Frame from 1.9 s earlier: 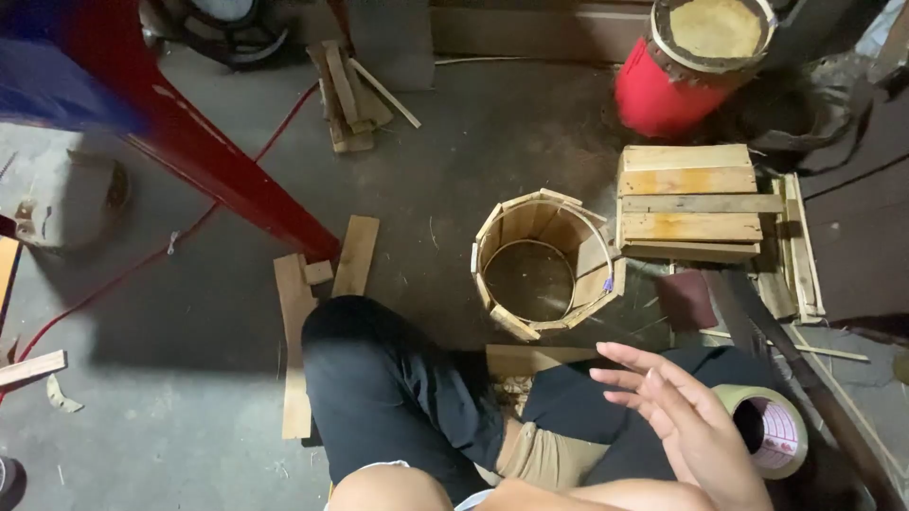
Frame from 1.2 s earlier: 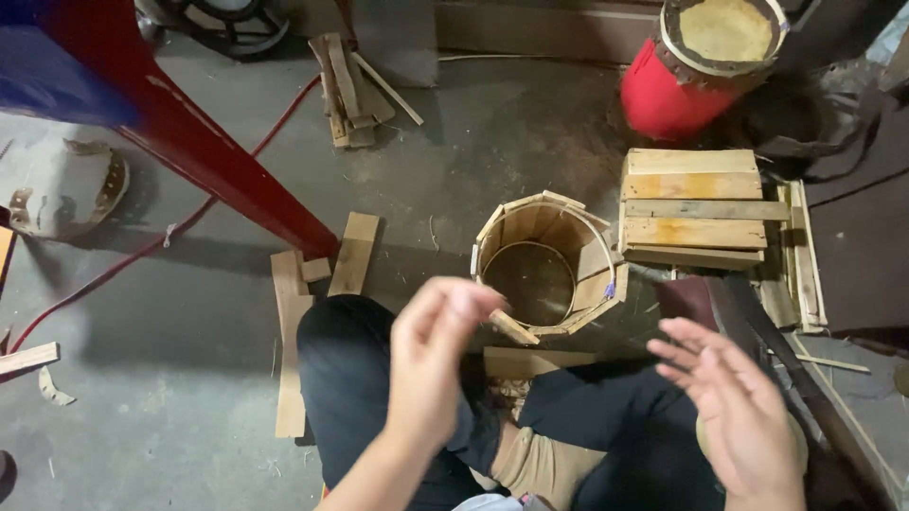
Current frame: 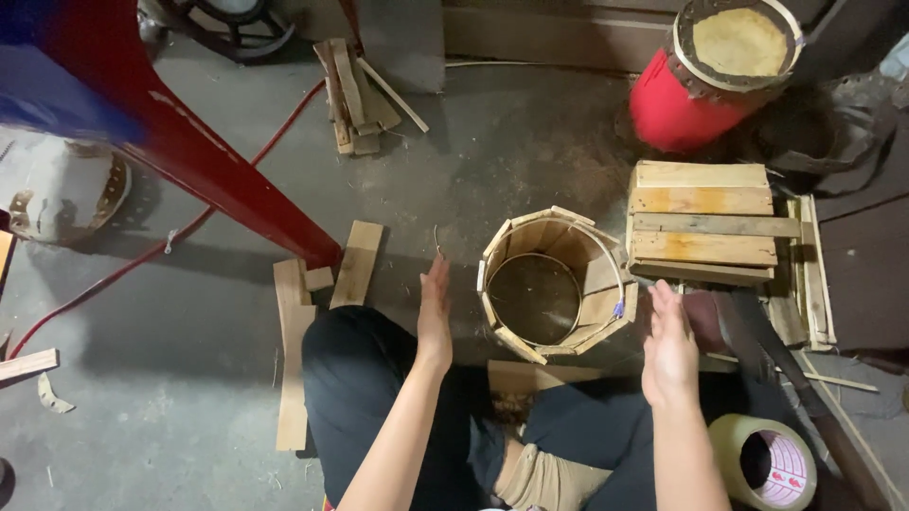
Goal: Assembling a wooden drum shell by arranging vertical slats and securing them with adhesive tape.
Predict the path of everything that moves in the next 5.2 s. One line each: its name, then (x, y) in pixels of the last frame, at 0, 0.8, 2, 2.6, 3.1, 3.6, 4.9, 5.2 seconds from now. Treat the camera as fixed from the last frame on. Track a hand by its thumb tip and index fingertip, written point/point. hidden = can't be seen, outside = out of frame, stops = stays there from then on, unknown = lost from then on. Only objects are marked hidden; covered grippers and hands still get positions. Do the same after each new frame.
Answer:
left hand: (424, 273)/(439, 253) (454, 267)/(466, 246) (444, 258)/(461, 237) (528, 239)/(514, 193) (525, 237)/(526, 194) (558, 235)/(578, 189) (479, 321)/(450, 283) (496, 293)/(463, 266)
right hand: (684, 295)/(667, 278) (653, 277)/(640, 260) (676, 270)/(663, 252) (596, 227)/(600, 191) (547, 240)/(549, 184) (633, 259)/(631, 235) (578, 340)/(604, 302) (535, 361)/(548, 318)

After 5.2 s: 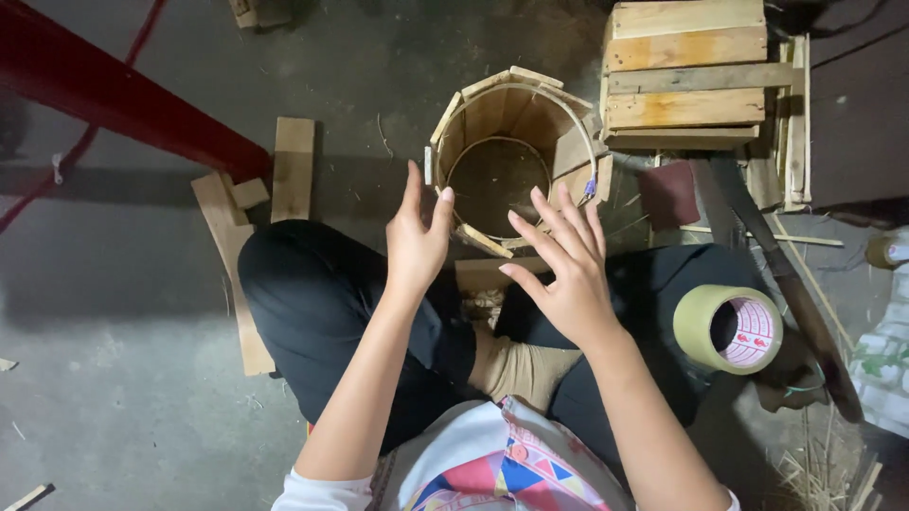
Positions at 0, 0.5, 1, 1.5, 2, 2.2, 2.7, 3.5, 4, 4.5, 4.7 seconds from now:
left hand: (449, 194)/(410, 167) (447, 180)/(422, 154) (445, 182)/(424, 154) (418, 164)/(395, 134) (610, 200)/(580, 169) (607, 197)/(589, 171) (611, 194)/(588, 166) (526, 76)/(540, 63) (523, 87)/(542, 78) stops
right hand: (500, 265)/(510, 214) (498, 253)/(497, 231) (493, 247)/(501, 231) (643, 195)/(644, 152) (660, 148)/(614, 102) (651, 133)/(607, 96) (647, 120)/(600, 86) (645, 112)/(585, 91) (622, 107)/(580, 91) (638, 84)/(583, 84) (583, 123)/(569, 115)

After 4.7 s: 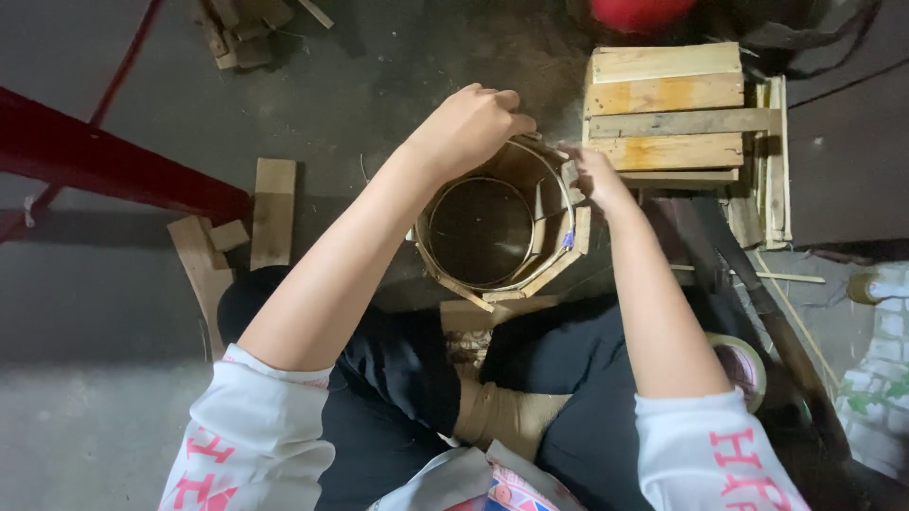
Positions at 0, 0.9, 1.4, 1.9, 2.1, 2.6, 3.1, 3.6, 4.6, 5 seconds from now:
left hand: (509, 134)/(527, 124) (523, 246)/(513, 248) (515, 239)/(507, 232) (510, 243)/(508, 222) (507, 244)/(510, 219) (471, 146)/(463, 132) (458, 145)/(461, 143) (399, 165)/(412, 133) (396, 290)/(397, 280) (632, 457)/(615, 440)
right hand: (566, 163)/(553, 153) (496, 137)/(496, 136) (493, 134)/(497, 136) (493, 137)/(492, 135) (490, 139)/(491, 137) (501, 135)/(494, 130) (496, 133)/(485, 125) (614, 163)/(592, 128) (751, 373)/(766, 370) (726, 455)/(742, 419)

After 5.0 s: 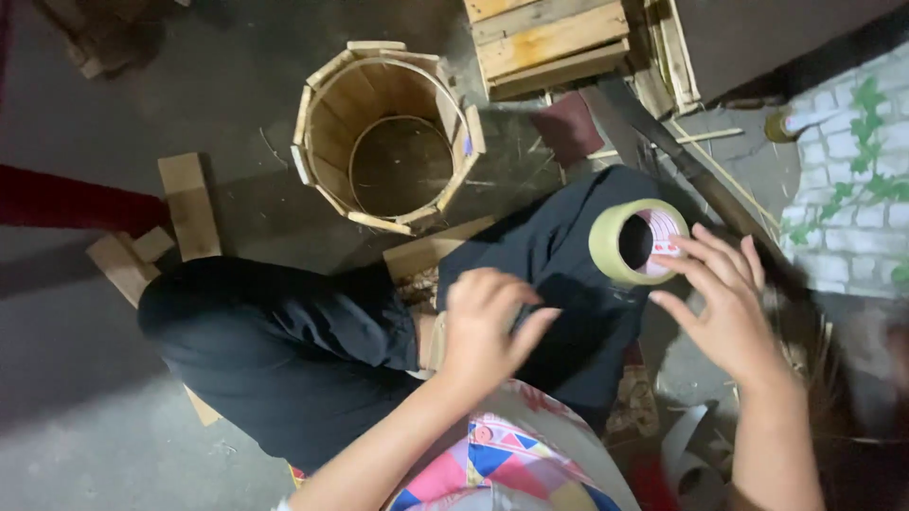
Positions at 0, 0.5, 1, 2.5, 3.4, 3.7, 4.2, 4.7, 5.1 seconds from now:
roll of clear adhesive tape: (639, 241) (642, 226) (565, 394) (778, 151) (740, 114) (737, 108) (743, 121) (773, 113) (769, 71)
left hand: (549, 312)/(529, 301) (629, 266)/(623, 261) (512, 317)/(502, 320) (76, 351)/(37, 355) (109, 318)/(77, 317) (111, 316)/(80, 313) (111, 313)/(84, 311) (111, 302)/(85, 297) (103, 274)/(76, 271)
right hand: (657, 300)/(660, 260) (688, 257)/(662, 228) (637, 480)/(566, 425) (789, 195)/(784, 185) (715, 168)/(740, 151) (708, 163)/(738, 142) (746, 151)/(738, 154) (782, 144)/(771, 139) (744, 123)/(761, 117)

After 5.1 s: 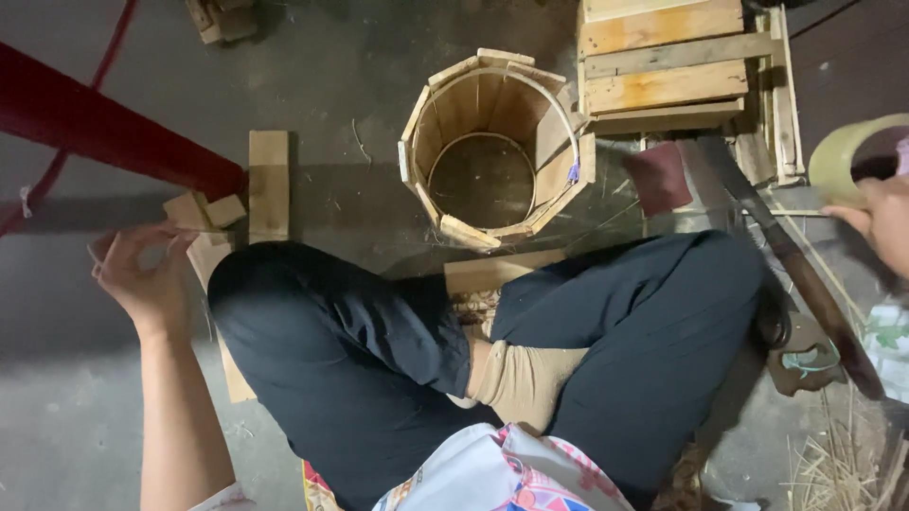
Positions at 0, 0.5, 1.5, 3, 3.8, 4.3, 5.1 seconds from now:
roll of clear adhesive tape: (866, 162) (867, 101) (807, 4) outside outside outside (431, 5)
left hand: (193, 236)/(173, 229) (194, 203)/(184, 197) (258, 103)/(243, 85) (490, 93)/(513, 72) (478, 44)/(507, 91) (473, 75)/(506, 92) (472, 77)/(489, 95)
right hand: (830, 209)/(850, 206) (816, 155)/(862, 146) (766, 66)/(804, 51) outside outside outside (466, 12)/(473, 12)

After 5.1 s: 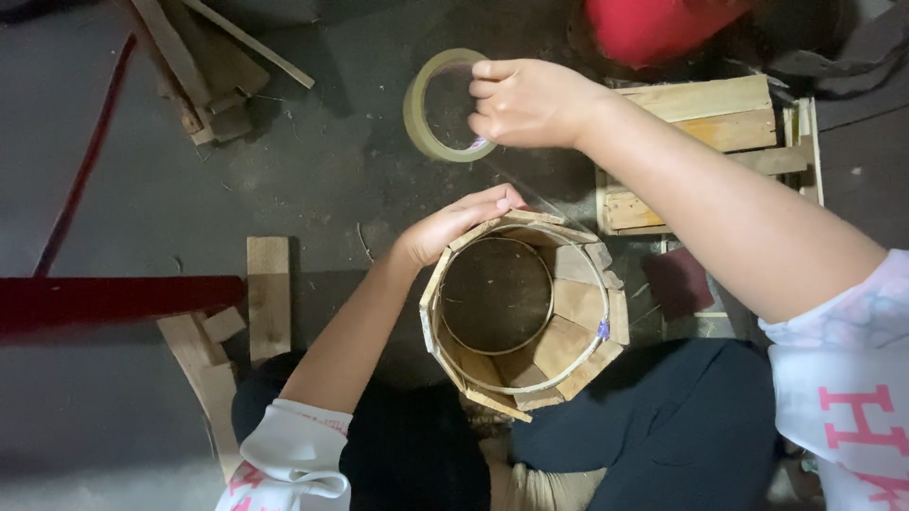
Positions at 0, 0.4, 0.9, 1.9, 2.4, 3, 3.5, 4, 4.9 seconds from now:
roll of clear adhesive tape: (454, 106) (454, 114) (441, 131) (427, 147) (422, 152) (411, 169) (397, 174) (394, 175) (412, 168)
large black-handled scissors: (797, 432) (797, 432) (797, 432) (797, 432) (797, 432) (797, 432) (797, 432) (793, 410) (845, 230)
left hand: (504, 203)/(521, 219) (507, 203)/(527, 214) (508, 204)/(514, 200) (433, 167)/(395, 160) (422, 175)/(406, 181) (424, 190)/(410, 195) (397, 200)/(394, 195) (394, 192)/(395, 193) (421, 184)/(408, 187)
right hand: (495, 116)/(504, 116) (491, 124)/(496, 125) (470, 138)/(475, 143) (448, 148)/(454, 152) (493, 155)/(471, 149) (522, 202)/(517, 183) (902, 311)/outside (787, 430)/(789, 418) (824, 280)/outside

